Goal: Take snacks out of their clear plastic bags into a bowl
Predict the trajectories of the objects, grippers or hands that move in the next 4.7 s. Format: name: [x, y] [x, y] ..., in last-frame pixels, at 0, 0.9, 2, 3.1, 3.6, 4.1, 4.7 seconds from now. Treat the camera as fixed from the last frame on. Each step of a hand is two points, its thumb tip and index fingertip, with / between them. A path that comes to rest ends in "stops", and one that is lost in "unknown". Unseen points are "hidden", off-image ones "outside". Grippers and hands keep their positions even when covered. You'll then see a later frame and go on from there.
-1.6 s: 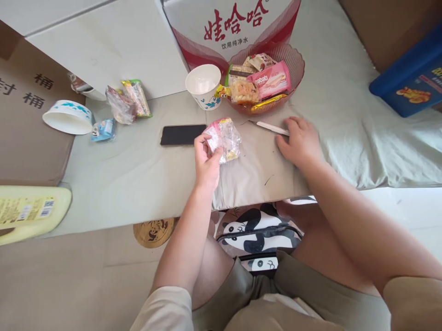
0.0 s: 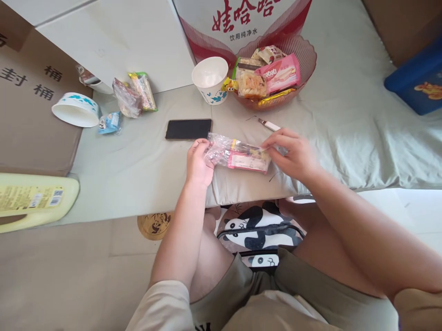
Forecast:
clear plastic bag: [231, 152] [239, 177] [224, 178] [226, 181] [238, 172] [241, 176] [240, 166]
pink wafer snack packs: [245, 159] [241, 165] [245, 159] [281, 72] stops
left hand: [210, 144]/[205, 144] [213, 169]/[220, 171] [211, 145]/[206, 148] [192, 156]/[179, 142] [215, 170]/[219, 166] [193, 148]/[188, 152] [192, 132]/[213, 138]
right hand: [271, 146]/[261, 147] [258, 175]/[260, 182] [238, 168]/[233, 156] [249, 174]/[243, 165] [259, 164]/[259, 166] [268, 167]/[262, 163] [238, 184]/[249, 181]

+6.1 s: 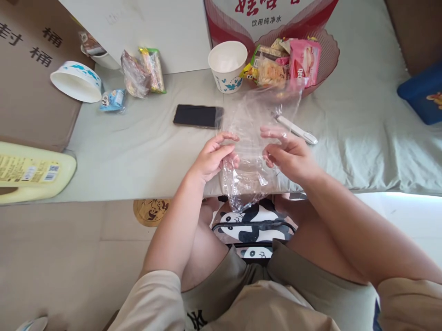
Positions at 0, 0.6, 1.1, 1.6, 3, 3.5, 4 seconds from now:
clear plastic bag: [252, 147] [248, 161] [247, 148] [248, 144] [236, 25] hidden hidden
left hand: [238, 147]/[237, 143] [236, 150]/[228, 138] [240, 146]/[238, 141] [236, 144]/[226, 138] [229, 47]/[231, 34] [170, 33]/[162, 22] unknown
right hand: [262, 147]/[259, 140] [262, 143]/[267, 123] [259, 145]/[260, 146] [263, 142]/[269, 138] [261, 134]/[260, 136] [248, 139]/[247, 141] [237, 150]/[234, 153]

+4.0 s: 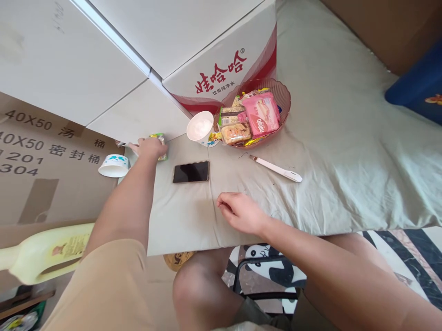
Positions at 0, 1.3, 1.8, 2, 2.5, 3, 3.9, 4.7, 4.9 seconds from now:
white utility knife: [276, 169] [276, 169] [262, 164] [278, 164] [243, 193] [266, 173] [257, 179] stops
clear plastic bag: hidden [223, 182] [218, 190] [220, 186] [213, 182] [236, 192] [243, 192] [224, 203] [220, 209]
yellow and green snack packs: hidden [223, 180] [218, 185] [220, 182] [212, 180] [237, 190] [247, 188] [237, 198] [250, 204]
right hand: [222, 207]/[219, 212] [230, 186]/[227, 172] [260, 170]/[259, 158] [275, 171]/[277, 164] [246, 198]/[247, 201] [262, 189]/[255, 172] [252, 195]/[250, 180] [241, 207]/[226, 202] [243, 207]/[227, 194]

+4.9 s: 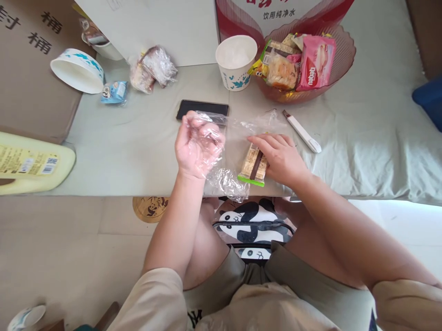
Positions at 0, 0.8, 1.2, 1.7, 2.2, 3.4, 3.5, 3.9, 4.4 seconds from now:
clear plastic bag: [231, 156] [251, 156] [252, 152] [244, 152] [230, 143] [240, 151] [243, 149] [244, 161] [249, 158]
yellow and green snack packs: [255, 164] [326, 75] [293, 52] stops
left hand: [185, 115]/[194, 119] [197, 114]/[195, 120] [200, 113]/[197, 120] [215, 113]/[210, 119] [213, 108]/[209, 115] [212, 108]/[208, 107] [223, 128]/[204, 104] [206, 143]/[203, 116] [208, 138]/[210, 115]
right hand: [259, 158]/[246, 141] [322, 66]/[317, 83] [301, 105]/[306, 97] [278, 7]/[259, 21] [248, 21]/[247, 22] [266, 148]/[259, 143] [270, 146]/[264, 138] [288, 133]/[286, 128] [286, 137]/[287, 118]

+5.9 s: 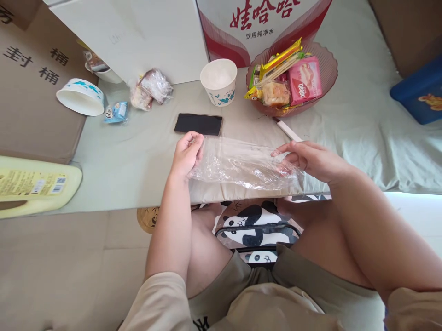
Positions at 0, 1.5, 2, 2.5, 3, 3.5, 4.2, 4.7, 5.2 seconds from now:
clear plastic bag: [245, 165] [245, 166] [243, 155] [244, 145] [247, 148] [254, 135] hidden hidden hidden
clear plastic bag: [157, 85] [157, 85] [157, 85] [157, 85] [157, 85] [157, 85] [157, 85] [157, 85] [163, 92]
brown snack packet: [155, 85] [155, 85] [155, 85] [155, 85] [155, 85] [155, 85] [155, 85] [155, 85] [161, 93]
left hand: [207, 134]/[200, 143] [231, 137]/[229, 152] [235, 148]/[224, 134] [236, 148]/[232, 144] [237, 150]/[226, 138] [252, 133]/[241, 130] [236, 84]/[238, 70] [147, 68]/[144, 62] [165, 97]/[164, 87]
right hand: [285, 140]/[274, 154] [254, 146]/[260, 152] [252, 149]/[256, 149] [253, 149]/[256, 142] [257, 147]/[265, 136] [270, 131]/[258, 135] [256, 129]/[252, 136] [239, 143]/[237, 151] [230, 171]/[221, 174]

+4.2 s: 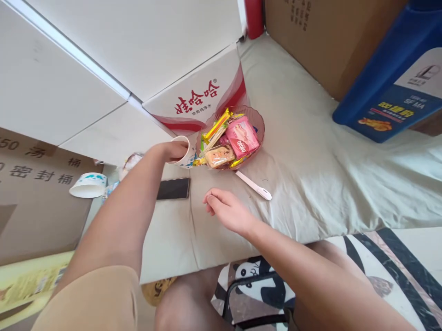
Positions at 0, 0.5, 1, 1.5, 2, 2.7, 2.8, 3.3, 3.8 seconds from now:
white utility knife: [253, 185] [253, 185] [253, 185] [253, 185] [253, 185] [229, 202] [235, 195] [252, 181] [252, 181]
clear plastic bag: [132, 162] [132, 162] [147, 168] [152, 184] [218, 202] [214, 208] [205, 206] [200, 214] [201, 210]
brown snack packet: [138, 167] [138, 167] [145, 168] [150, 185] [216, 202] [210, 208] [201, 206] [206, 220] [199, 214]
left hand: [195, 151]/[192, 142] [124, 164]/[119, 163] [148, 172]/[146, 164] [144, 188]/[132, 180] [212, 211]/[200, 189] [215, 218]/[194, 193] [207, 215]/[187, 193] [182, 210]/[190, 209] [171, 214]/[171, 211]
right hand: [208, 198]/[205, 206] [199, 212]/[199, 221] [203, 237]/[196, 240] [210, 231]/[206, 227] [230, 197]/[226, 179] [234, 213]/[231, 207] [237, 207]/[236, 203] [221, 226]/[213, 211] [236, 206]/[230, 204]

